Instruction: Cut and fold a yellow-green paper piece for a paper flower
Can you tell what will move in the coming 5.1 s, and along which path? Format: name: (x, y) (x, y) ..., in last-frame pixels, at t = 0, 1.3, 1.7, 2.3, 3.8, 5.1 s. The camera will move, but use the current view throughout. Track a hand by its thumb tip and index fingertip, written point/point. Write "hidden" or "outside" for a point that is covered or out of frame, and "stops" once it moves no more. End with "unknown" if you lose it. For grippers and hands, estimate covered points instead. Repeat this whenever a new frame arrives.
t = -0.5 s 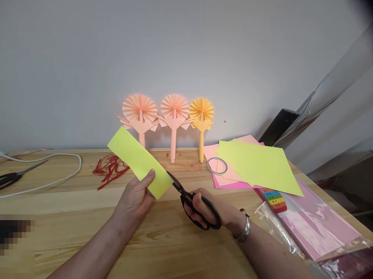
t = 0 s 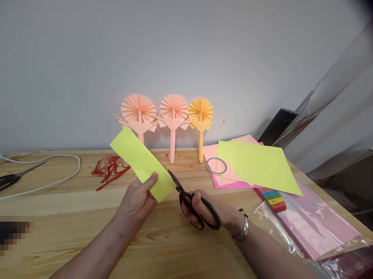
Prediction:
right hand: (193, 194)/(191, 218) (183, 197)/(192, 221) unknown

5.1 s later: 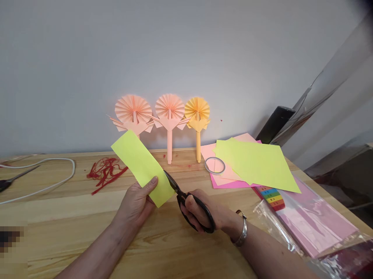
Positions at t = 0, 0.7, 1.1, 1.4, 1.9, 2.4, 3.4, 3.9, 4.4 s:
right hand: (182, 198)/(192, 219) (188, 193)/(192, 219) (187, 195)/(193, 219) (183, 197)/(192, 217) (183, 197)/(191, 217) (183, 198)/(193, 216) (188, 193)/(193, 218) (188, 193)/(191, 216) (185, 195)/(191, 216)

